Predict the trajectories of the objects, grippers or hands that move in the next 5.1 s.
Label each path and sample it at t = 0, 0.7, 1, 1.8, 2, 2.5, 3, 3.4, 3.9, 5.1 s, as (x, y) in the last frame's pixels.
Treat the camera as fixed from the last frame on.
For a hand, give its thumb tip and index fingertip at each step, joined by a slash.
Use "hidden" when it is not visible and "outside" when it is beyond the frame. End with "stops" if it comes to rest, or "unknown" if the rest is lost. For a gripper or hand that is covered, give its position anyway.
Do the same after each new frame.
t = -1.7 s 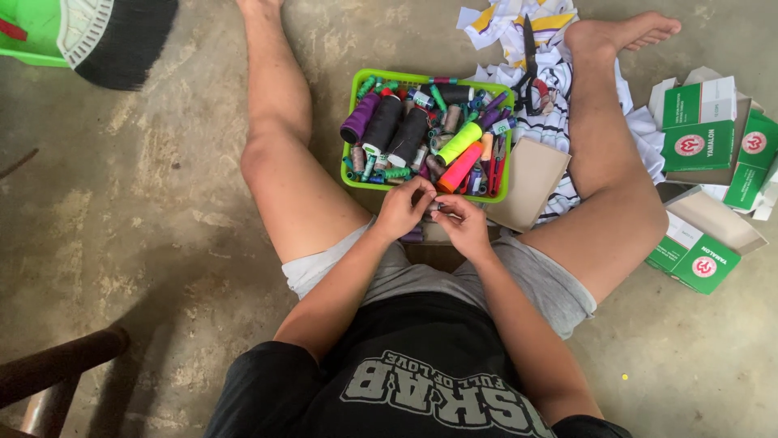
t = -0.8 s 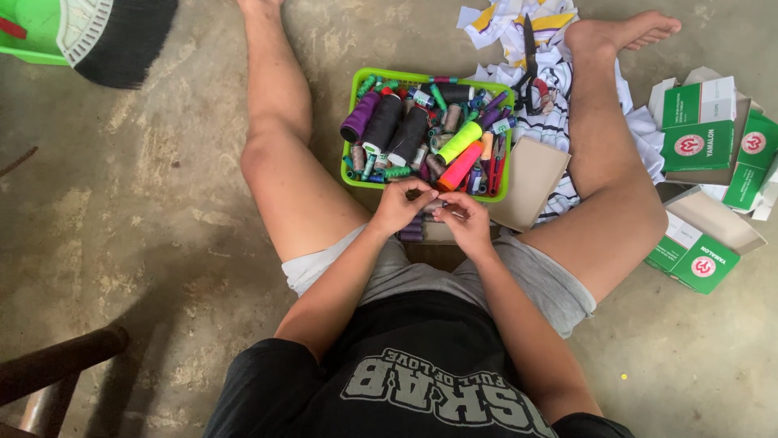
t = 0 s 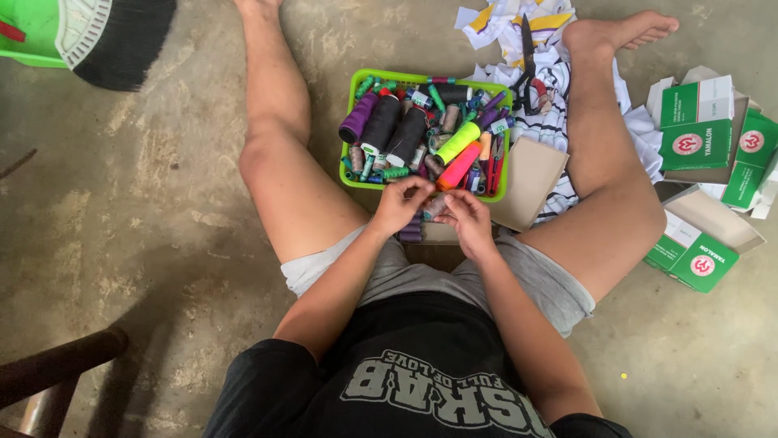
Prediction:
small gray thread spool: (434, 206) (440, 204) (440, 208) (443, 195) (444, 196) (446, 194) (443, 194) stops
left hand: (431, 185)/(434, 182) (434, 194)/(437, 196) (442, 205)/(443, 188) (439, 197)/(439, 188) (436, 197)/(438, 191) (438, 195)/(439, 192) (436, 201)/(438, 206) (435, 190)/(436, 196) (440, 199)/(438, 198) (437, 202)/(435, 181)
right hand: (447, 196)/(445, 192) (452, 194)/(448, 194) (451, 195)/(450, 190) (436, 208)/(443, 191) (437, 208)/(443, 191) (447, 202)/(449, 188) (450, 198)/(450, 183) (456, 195)/(450, 185) (440, 204)/(447, 185) (443, 204)/(449, 189)

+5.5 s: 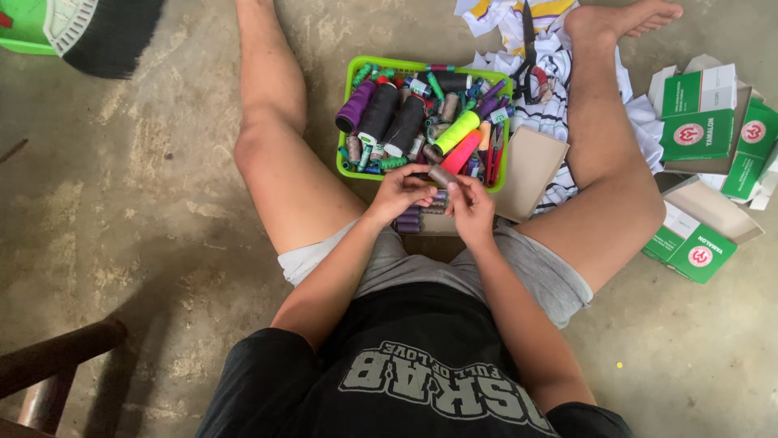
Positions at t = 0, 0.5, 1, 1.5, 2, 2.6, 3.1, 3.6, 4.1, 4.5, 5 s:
left hand: (434, 191)/(432, 170) (441, 191)/(436, 149) (435, 183)/(440, 172) (428, 176)/(435, 176) (428, 178)/(432, 178) (436, 190)/(436, 182) (428, 183)/(426, 169) (430, 180)/(425, 175) (428, 172)/(423, 172) (431, 181)/(425, 173) (430, 184)/(433, 168)
right hand: (453, 185)/(453, 178) (457, 182)/(451, 183) (449, 186)/(447, 178) (452, 185)/(452, 175) (449, 186)/(454, 174) (445, 190)/(450, 175) stops

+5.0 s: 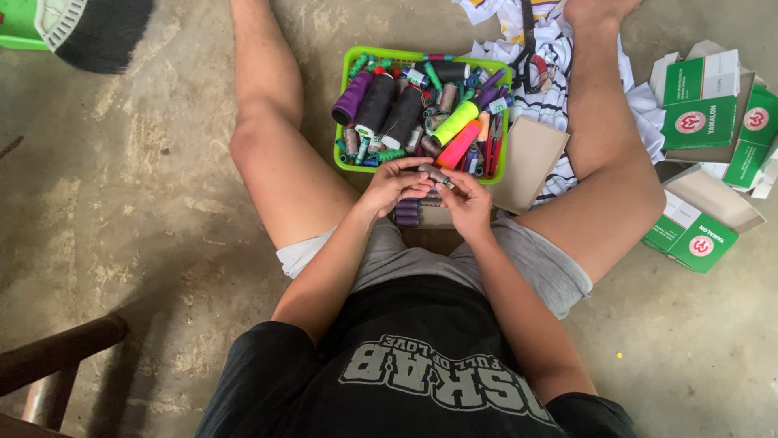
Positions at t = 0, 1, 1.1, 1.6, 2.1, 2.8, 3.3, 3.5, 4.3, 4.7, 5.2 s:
small gray thread spool: (434, 175) (432, 175) (431, 174) (425, 160) stops
left hand: (428, 177)/(431, 161) (430, 180)/(435, 162) (428, 178)/(433, 160) (418, 169)/(422, 148) stops
right hand: (439, 187)/(442, 170) (443, 183)/(445, 173) (447, 179)/(446, 172) (477, 157)/(489, 149) (492, 159)/(500, 147) (485, 163)/(493, 153) (484, 163)/(492, 150) (487, 162)/(492, 154) (484, 209)/(480, 208) (471, 208)/(480, 201) (486, 170)/(489, 169)

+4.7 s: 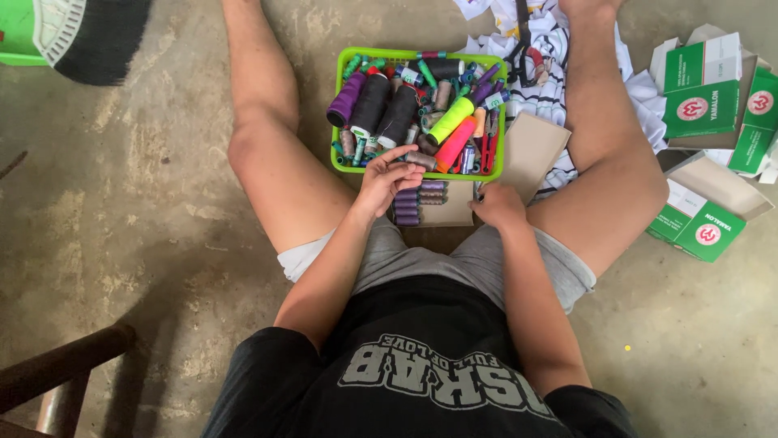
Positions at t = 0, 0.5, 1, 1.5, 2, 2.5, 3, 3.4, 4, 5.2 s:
small gray thread spool: (419, 159) (423, 162) (435, 179) (444, 210) (444, 203) (438, 186) (409, 154) (414, 159) (413, 160) (426, 165)
small blue-violet thread spool: (468, 158) (468, 158) (468, 158) (466, 156) (468, 155) (484, 151) (483, 149) (486, 154) hidden hidden
left hand: (414, 168)/(416, 147) (415, 169)/(418, 148) (429, 185)/(435, 163) (437, 216)/(452, 200) (436, 210)/(450, 192) (428, 190)/(440, 170) (396, 163)/(403, 139) (401, 167)/(409, 143) (400, 167)/(408, 145) (416, 173)/(423, 151)
right hand: (470, 205)/(479, 197) (484, 167)/(487, 166) (478, 161)/(483, 154) (460, 169)/(476, 155) (459, 166)/(480, 152) (494, 158)/(494, 149) (485, 159)/(496, 150) (478, 161)/(491, 163) (465, 137)/(469, 131) (458, 178)/(457, 166)

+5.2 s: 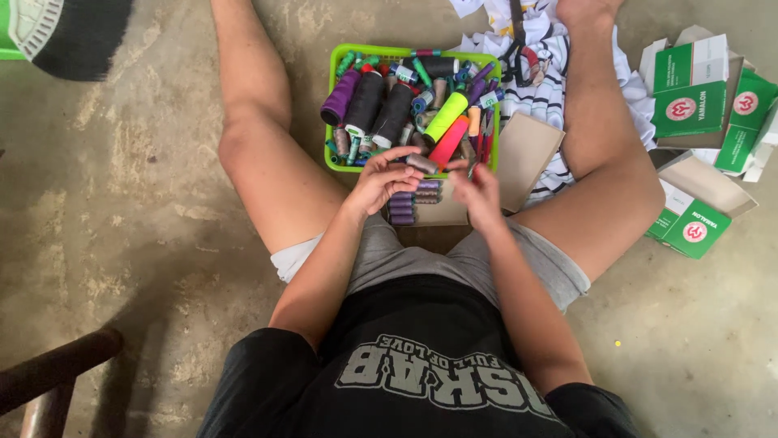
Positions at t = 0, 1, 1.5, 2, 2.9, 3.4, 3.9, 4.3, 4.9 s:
small thread snips: (472, 169) (454, 187) (456, 184) (459, 179) (458, 170) (440, 173) (436, 175) (432, 176) (472, 139)
right hand: (454, 177)/(453, 165) (430, 185)/(435, 168) (430, 180)/(432, 167) (434, 180)/(439, 163) (446, 175)/(453, 160) (437, 177)/(439, 152) (435, 181)/(434, 156) (436, 180)/(429, 160) (464, 159)/(482, 132)

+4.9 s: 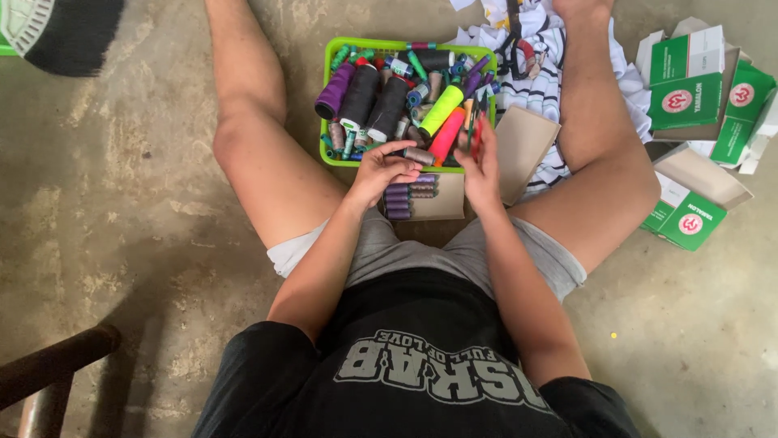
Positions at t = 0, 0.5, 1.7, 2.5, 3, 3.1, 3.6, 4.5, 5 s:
small gray thread spool: (418, 156) (423, 157) (432, 155) (428, 159) (428, 161) (429, 162) (430, 164) (426, 166) (431, 202)
left hand: (412, 167)/(415, 144) (414, 169)/(418, 144) (399, 147)/(411, 140) (419, 167)/(415, 131) (421, 166)/(428, 145) (422, 166)/(431, 146) (420, 161)/(432, 149) (424, 170)/(421, 154) (402, 148)/(402, 149)
right hand: (461, 151)/(480, 124) (434, 169)/(438, 150) (447, 162)/(448, 150) (444, 164)/(444, 153) (441, 167)/(442, 153) (440, 168)/(443, 153) (442, 165)/(441, 157) (431, 172)/(434, 160) (437, 204)/(439, 195)

